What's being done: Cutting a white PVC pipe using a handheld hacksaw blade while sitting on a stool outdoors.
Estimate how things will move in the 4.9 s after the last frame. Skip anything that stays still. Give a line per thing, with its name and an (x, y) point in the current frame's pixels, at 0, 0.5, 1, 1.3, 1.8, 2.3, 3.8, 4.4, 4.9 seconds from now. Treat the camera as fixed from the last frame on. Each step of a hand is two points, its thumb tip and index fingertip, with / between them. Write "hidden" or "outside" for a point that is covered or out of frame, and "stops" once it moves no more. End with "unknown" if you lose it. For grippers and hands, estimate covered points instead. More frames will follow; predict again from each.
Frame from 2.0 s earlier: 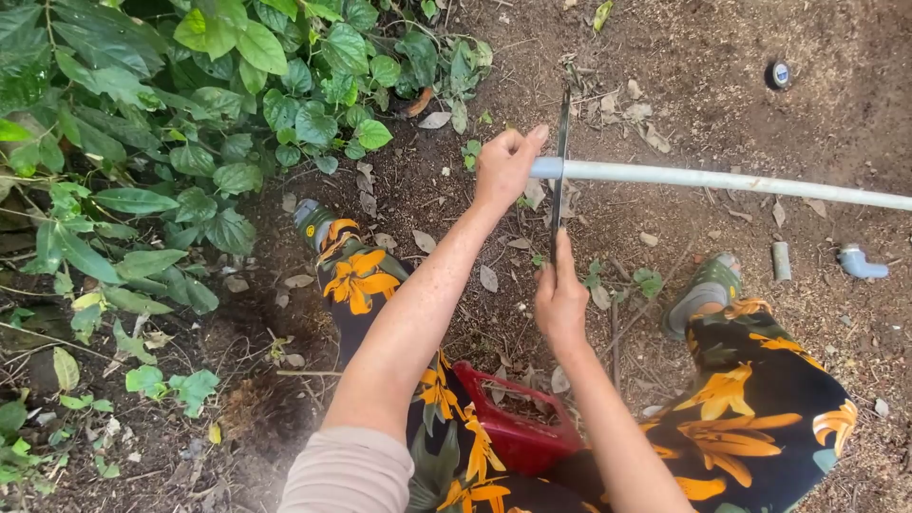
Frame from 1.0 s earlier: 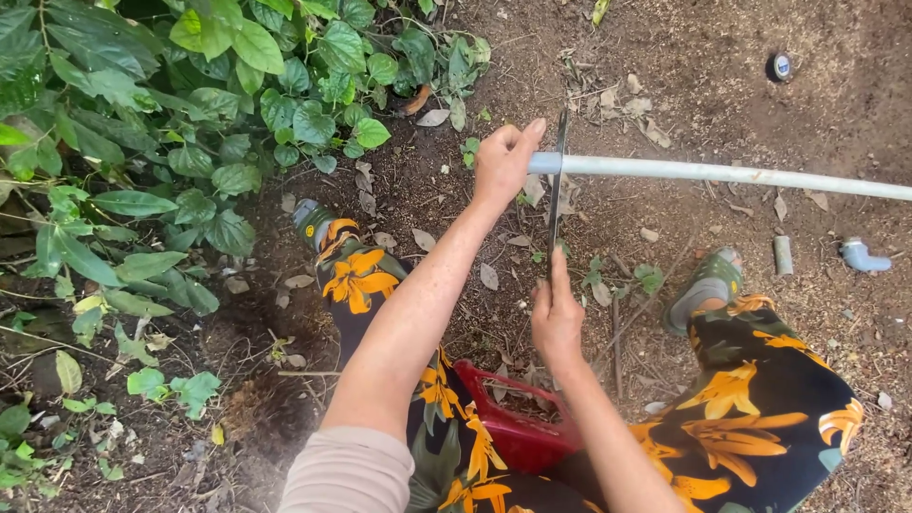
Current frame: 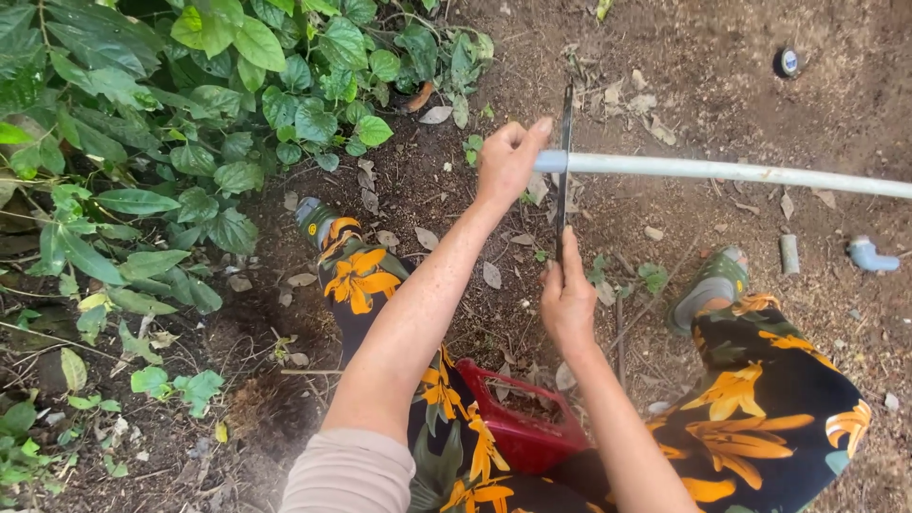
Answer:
dark hacksaw blade: (564, 171) (563, 188) (564, 186) (565, 187) (564, 192) (565, 195) (565, 192) (569, 162) (569, 160)
right hand: (552, 266)/(563, 221) (548, 278)/(561, 237) (550, 276)/(565, 235) (550, 280)/(564, 238) (546, 284)/(562, 240) (547, 284)/(564, 242) (550, 283)/(564, 243) (555, 254)/(571, 210) (553, 252)/(569, 212)

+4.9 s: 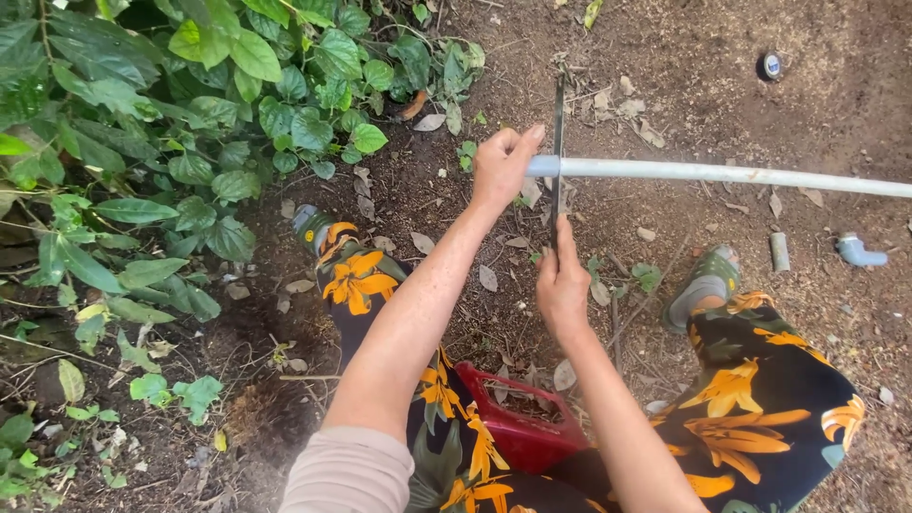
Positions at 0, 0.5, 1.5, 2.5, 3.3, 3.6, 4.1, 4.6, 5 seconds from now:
dark hacksaw blade: (557, 162) (557, 162) (554, 182) (551, 198) (555, 178) (554, 171) (558, 165) (558, 162) (555, 172)
right hand: (544, 251)/(559, 212) (542, 253)/(557, 211) (539, 271)/(553, 227) (536, 283)/(550, 244) (542, 264)/(554, 222) (546, 262)/(557, 218) (545, 253)/(559, 212) (547, 250)/(562, 212) (544, 259)/(558, 216)

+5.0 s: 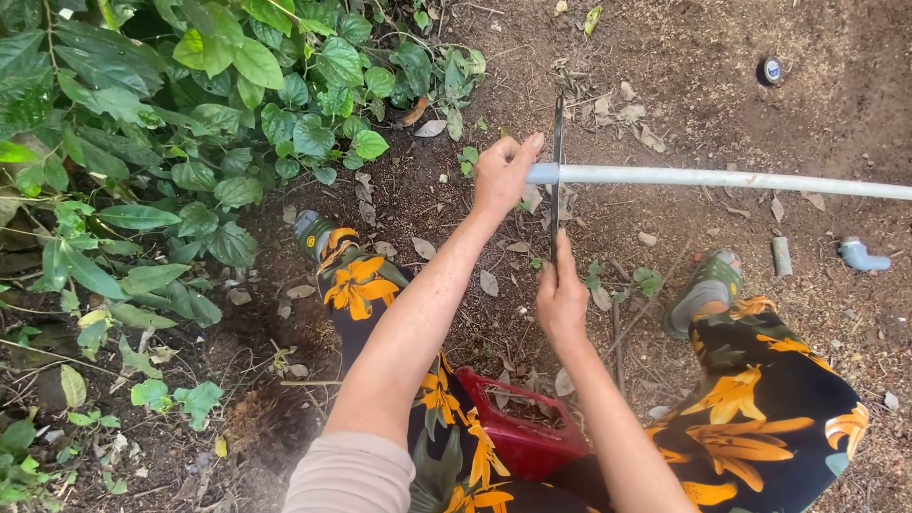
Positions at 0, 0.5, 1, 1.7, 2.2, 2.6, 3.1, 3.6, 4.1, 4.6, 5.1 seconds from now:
dark hacksaw blade: (556, 180) (557, 174) (557, 175) (553, 211) (552, 208) (551, 211) (552, 206) (552, 200) (555, 190) (556, 173) (559, 167)
right hand: (545, 265)/(558, 224) (545, 262)/(560, 223) (547, 261)/(558, 219) (540, 296)/(553, 256) (538, 293)/(552, 254) (536, 295)/(549, 254) (538, 288)/(552, 250) (538, 284)/(552, 243) (543, 274)/(554, 235) (545, 261)/(558, 222) (543, 255)/(558, 214)

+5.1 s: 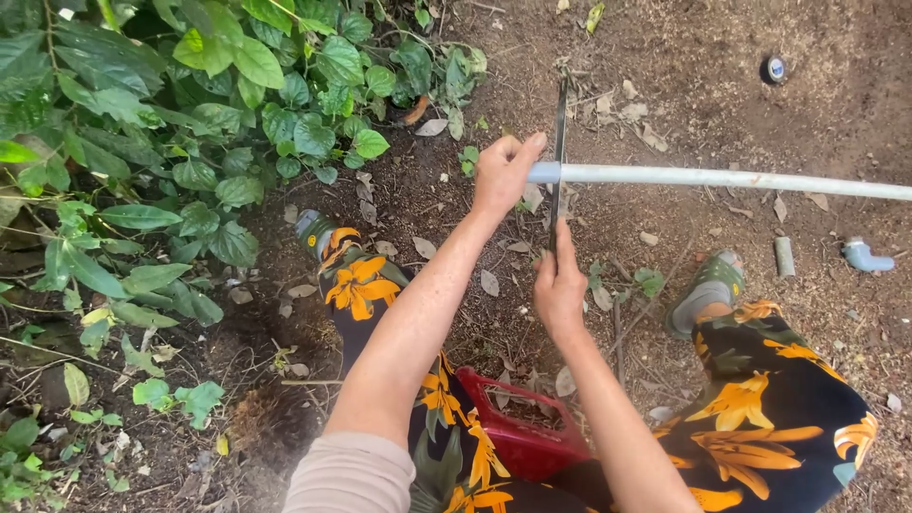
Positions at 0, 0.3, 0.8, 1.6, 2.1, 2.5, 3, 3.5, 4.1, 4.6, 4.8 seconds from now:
dark hacksaw blade: (559, 165) (554, 197) (559, 167) (557, 184) (557, 174) (556, 185) (558, 164) (557, 164) (550, 205) (554, 198) (559, 161)
right hand: (543, 254)/(558, 213) (541, 285)/(554, 247) (547, 258)/(561, 220) (545, 271)/(557, 234) (543, 262)/(558, 222) (544, 270)/(556, 232) (548, 253)/(562, 218) (544, 250)/(558, 212) (536, 288)/(550, 253) (537, 283)/(552, 246) (545, 250)/(562, 215)

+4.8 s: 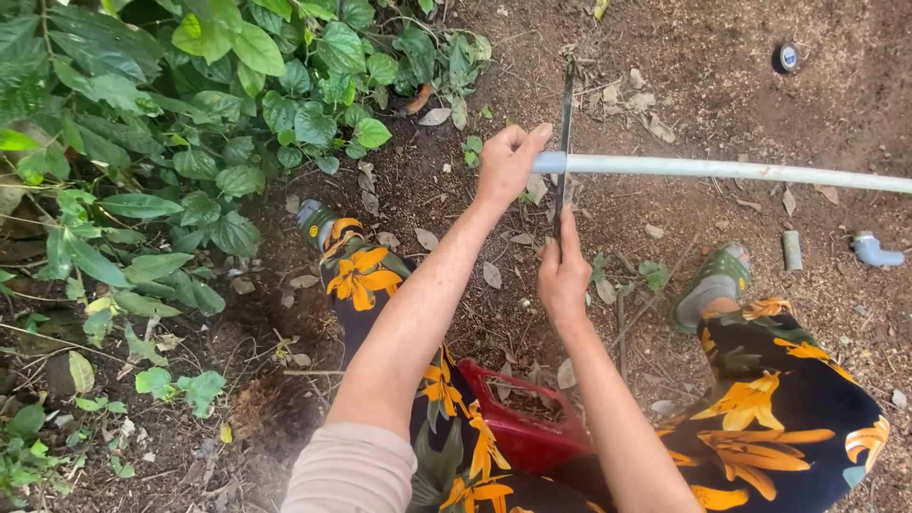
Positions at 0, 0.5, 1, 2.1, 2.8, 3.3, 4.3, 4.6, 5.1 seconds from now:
dark hacksaw blade: (564, 151) (567, 154) (563, 161) (565, 170) (562, 170) (557, 182) (564, 159) (560, 193) (559, 180)
right hand: (548, 242)/(566, 207) (549, 244)/(565, 204) (548, 254)/(563, 215) (550, 262)/(564, 224) (549, 260)/(562, 223) (543, 269)/(556, 230) (549, 248)/(568, 208) (544, 281)/(558, 242) (544, 267)/(558, 230)

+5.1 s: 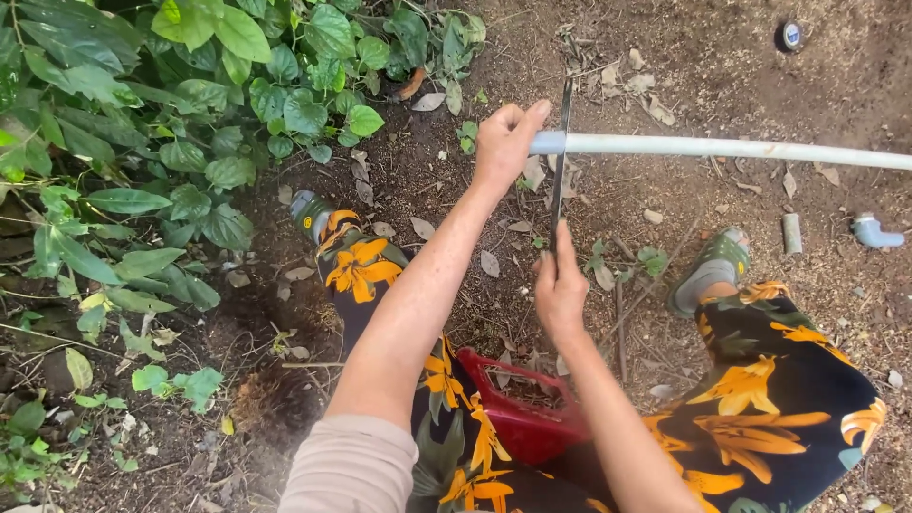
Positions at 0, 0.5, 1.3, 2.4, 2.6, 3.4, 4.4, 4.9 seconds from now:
dark hacksaw blade: (560, 165) (564, 148) (560, 173) (572, 134) (573, 160) (564, 158) (565, 168) (565, 160)
long white PVC pipe: (721, 147) (713, 149) (713, 149) (740, 143) (740, 133) (734, 145) (730, 145) (725, 146)
left hand: (548, 109)/(536, 136) (546, 108)/(534, 137) (549, 107)/(542, 135) (557, 93)/(545, 123) (567, 89)/(554, 120) (551, 99)/(541, 133) (554, 101)/(549, 127) (558, 104)/(547, 132)
right hand: (545, 256)/(559, 218) (548, 244)/(568, 206) (543, 265)/(557, 226) (555, 232)/(576, 193) (551, 258)/(566, 219) (545, 255)/(561, 217) (548, 262)/(565, 222) (549, 249)/(564, 211)

